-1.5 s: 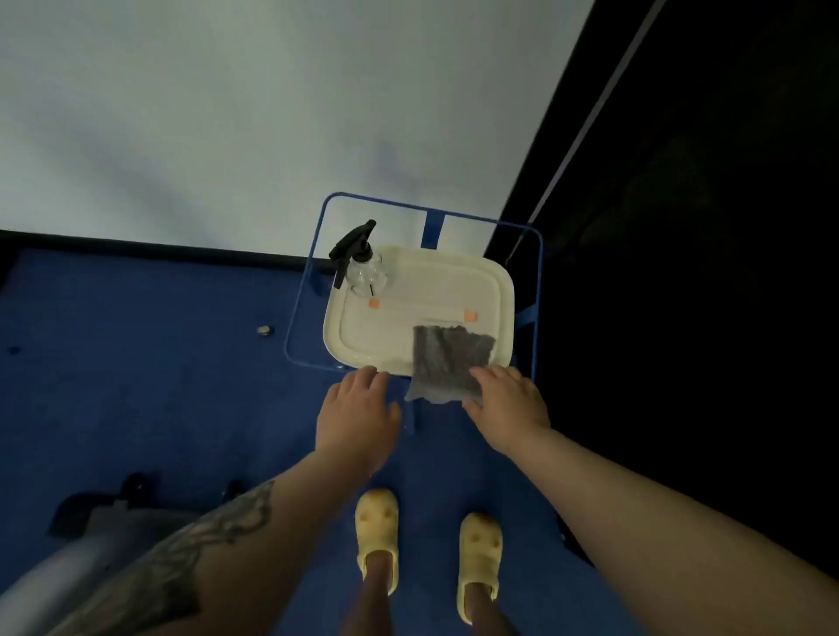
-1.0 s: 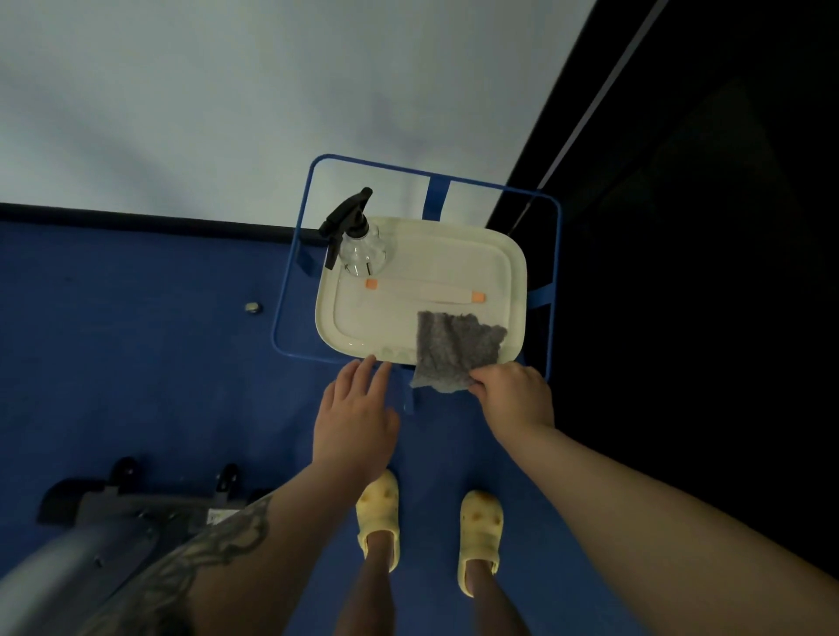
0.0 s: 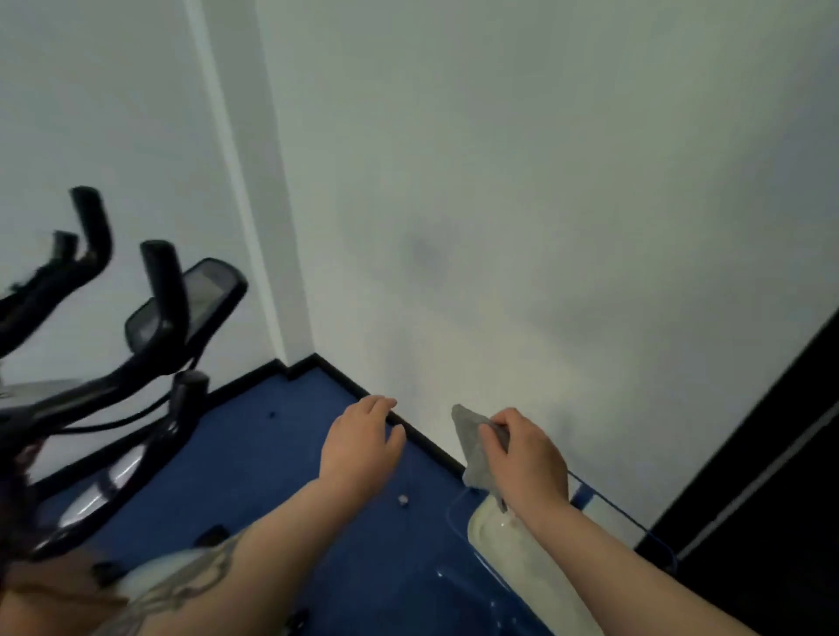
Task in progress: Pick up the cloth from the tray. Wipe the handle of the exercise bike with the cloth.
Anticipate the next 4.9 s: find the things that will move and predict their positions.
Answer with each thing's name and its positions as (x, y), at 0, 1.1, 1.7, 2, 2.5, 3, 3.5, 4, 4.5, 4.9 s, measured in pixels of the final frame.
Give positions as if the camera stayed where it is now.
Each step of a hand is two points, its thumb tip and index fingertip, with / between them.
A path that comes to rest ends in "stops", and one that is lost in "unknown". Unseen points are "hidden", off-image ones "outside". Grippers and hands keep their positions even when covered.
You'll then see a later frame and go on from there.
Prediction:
grey cloth: (473, 443) outside outside outside outside outside outside outside outside outside
left hand: (399, 419)/(393, 393) outside outside outside outside outside outside outside outside outside
right hand: (486, 422)/(491, 435) outside outside outside outside outside outside outside outside outside

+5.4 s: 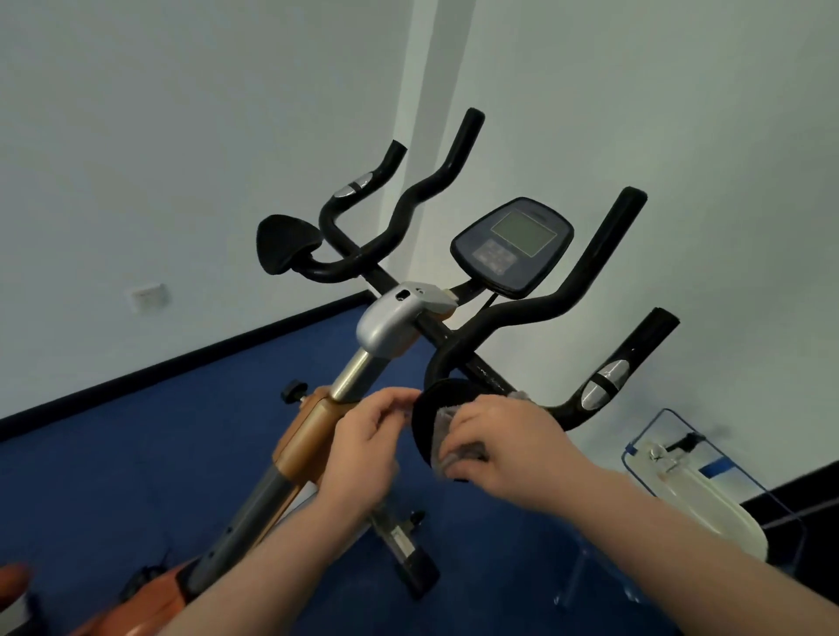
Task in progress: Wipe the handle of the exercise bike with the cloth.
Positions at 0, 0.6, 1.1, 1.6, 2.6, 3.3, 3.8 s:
grey cloth: (451, 435) (541, 416) (524, 447) (510, 429) (534, 394) (496, 377) (506, 385)
left hand: (401, 409)/(429, 398) (419, 398)/(435, 377) (450, 390)/(462, 370) (451, 392)/(463, 372) (476, 371)/(482, 365) (472, 373)/(473, 370) (472, 373)/(472, 371)
right hand: (445, 469)/(439, 462) (501, 383)/(497, 371) (505, 408)/(508, 397) (504, 395)/(509, 391) (539, 434)/(523, 415) (480, 382)/(475, 356) (490, 399)/(499, 379)

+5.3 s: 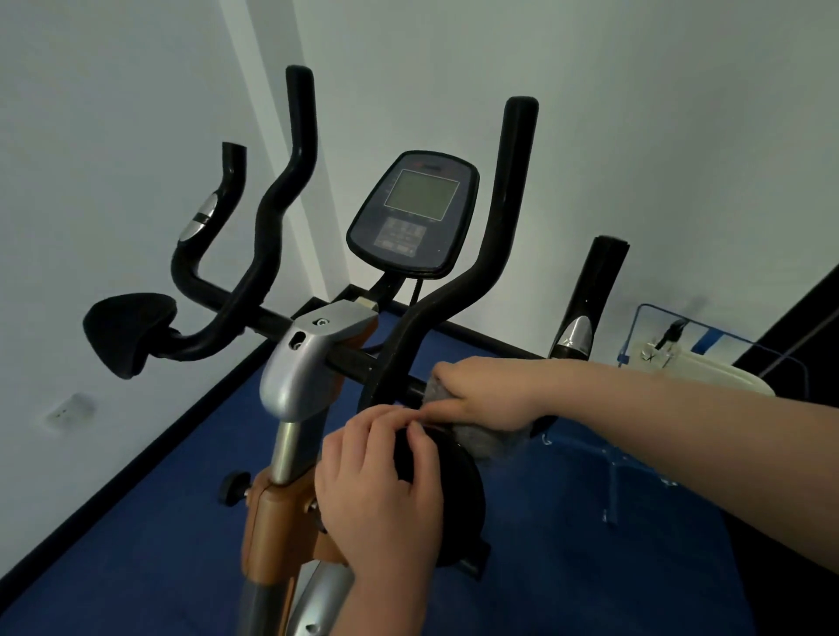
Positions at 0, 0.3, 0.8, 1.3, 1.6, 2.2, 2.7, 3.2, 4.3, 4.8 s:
grey cloth: (472, 426) (467, 419) (463, 424) (470, 425) (490, 412) (580, 291) (580, 287) (591, 310) (572, 321) (479, 404)
left hand: (413, 423)/(416, 415) (412, 424)/(418, 416) (411, 423)/(416, 415) (411, 425)/(414, 416) (418, 426)/(421, 416) (479, 379)/(481, 372) (472, 378)/(479, 374) (468, 374)/(477, 371) (460, 365)/(462, 358) (378, 408)/(384, 392)
right hand: (416, 413)/(446, 401) (431, 421)/(479, 408) (423, 417)/(451, 401) (416, 411)/(454, 410) (463, 422)/(496, 396) (573, 315)/(559, 303) (568, 263)/(576, 271) (613, 305)/(588, 289) (573, 341)/(586, 291) (473, 431)/(490, 408)

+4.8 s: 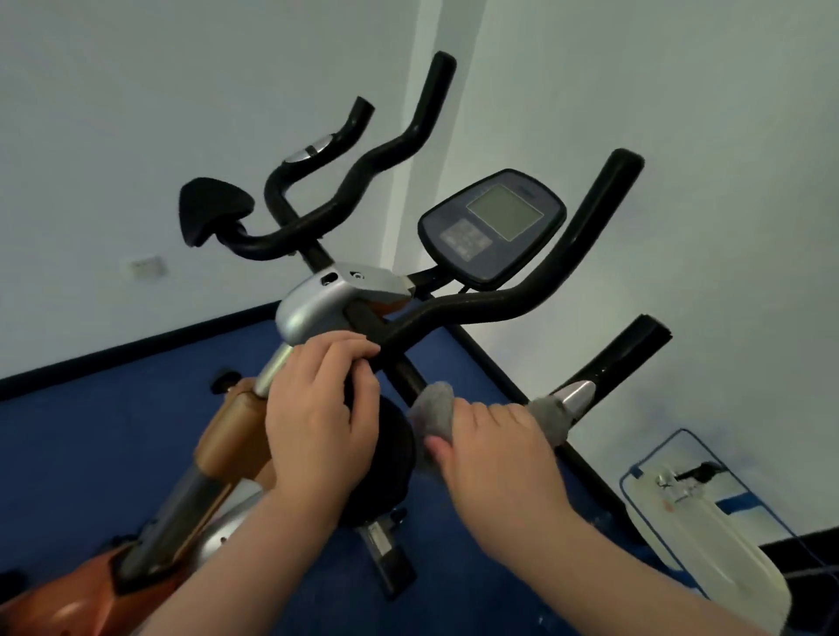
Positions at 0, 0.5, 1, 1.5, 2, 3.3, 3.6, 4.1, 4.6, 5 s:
grey cloth: (452, 412) (410, 374) (409, 371) (411, 369) (473, 428) (351, 300) (350, 317) (344, 318) (369, 313) (368, 319)
left hand: (357, 360)/(370, 350) (359, 358)/(371, 351) (370, 370)/(382, 361) (376, 380)/(388, 367) (375, 378)/(385, 367) (355, 370)/(366, 355) (354, 369)/(364, 356) stops
right hand: (433, 430)/(461, 422) (388, 376)/(409, 368) (382, 377)/(418, 373) (386, 373)/(421, 375) (459, 417)/(496, 418) (346, 319)/(338, 298) (346, 326)/(334, 317) (335, 320)/(327, 310) (369, 326)/(371, 312) (370, 329)/(364, 320)

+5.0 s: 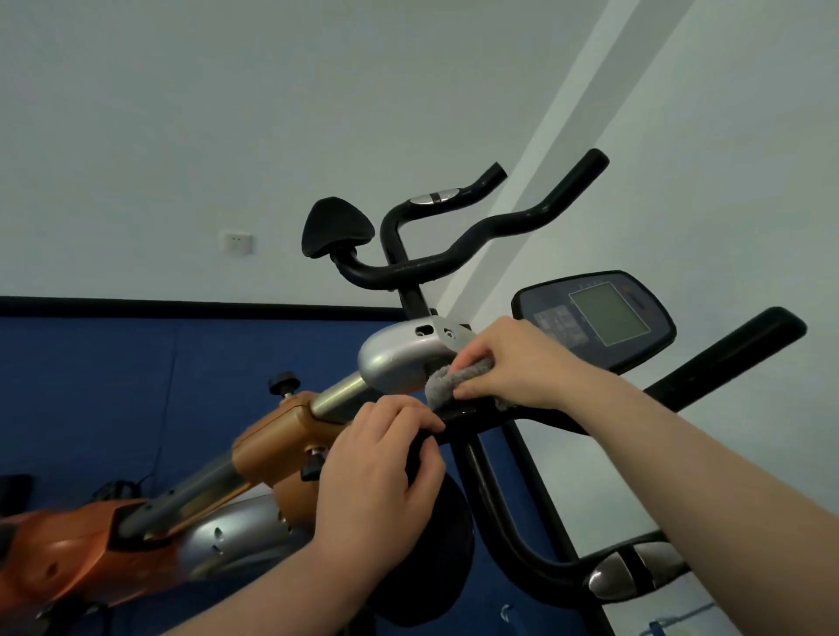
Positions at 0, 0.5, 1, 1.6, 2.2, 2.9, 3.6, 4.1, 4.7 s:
grey cloth: (452, 384) (490, 361) (453, 371) (445, 415) (469, 406) (510, 388) (666, 380) (657, 385) (613, 448)
left hand: (431, 440)/(441, 431) (430, 438)/(439, 430) (429, 436)/(438, 429) (431, 453)/(414, 429) (430, 449)/(415, 436) (461, 432)/(463, 407) (577, 386)/(588, 382) (585, 390)/(592, 401) (578, 385)/(586, 398)
right hand: (452, 395)/(449, 383) (479, 358)/(473, 343) (445, 374)/(447, 366) (433, 426)/(417, 412) (477, 404)/(462, 396) (514, 403)/(505, 399) (670, 380)/(671, 365) (660, 384)/(660, 370) (625, 417)/(629, 400)

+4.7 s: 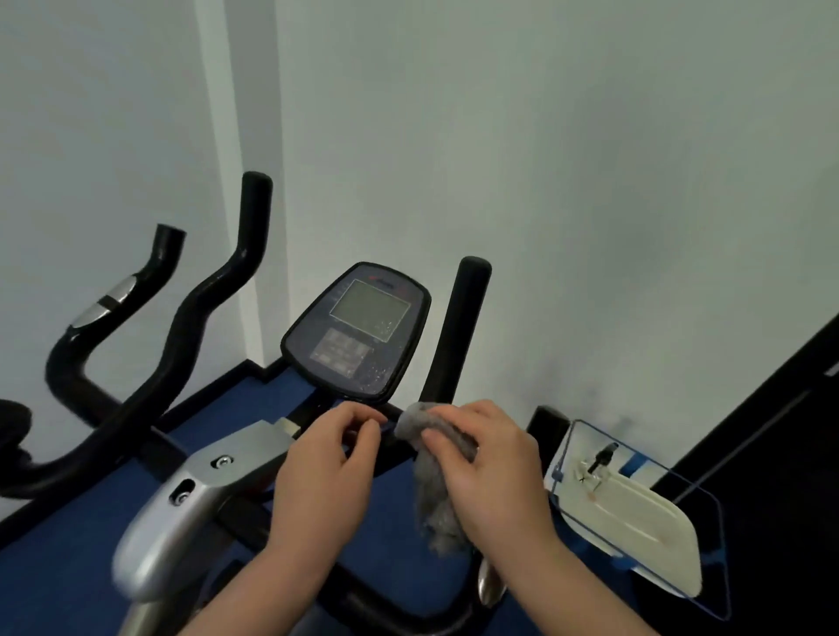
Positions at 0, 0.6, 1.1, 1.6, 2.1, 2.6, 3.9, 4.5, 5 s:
grey cloth: (434, 462) (500, 299) (477, 314) (451, 402) (440, 350) (295, 496) hidden hidden hidden
left hand: (377, 422)/(389, 430) (405, 405)/(412, 418) (404, 406)/(412, 417) (390, 421)/(406, 422) (339, 466)/(352, 440) (231, 604)/(258, 566) unknown
right hand: (427, 425)/(420, 407) (496, 266)/(491, 241) (488, 303)/(494, 287) (459, 380)/(459, 358) (432, 358)/(425, 371) (297, 488)/(290, 473) unknown

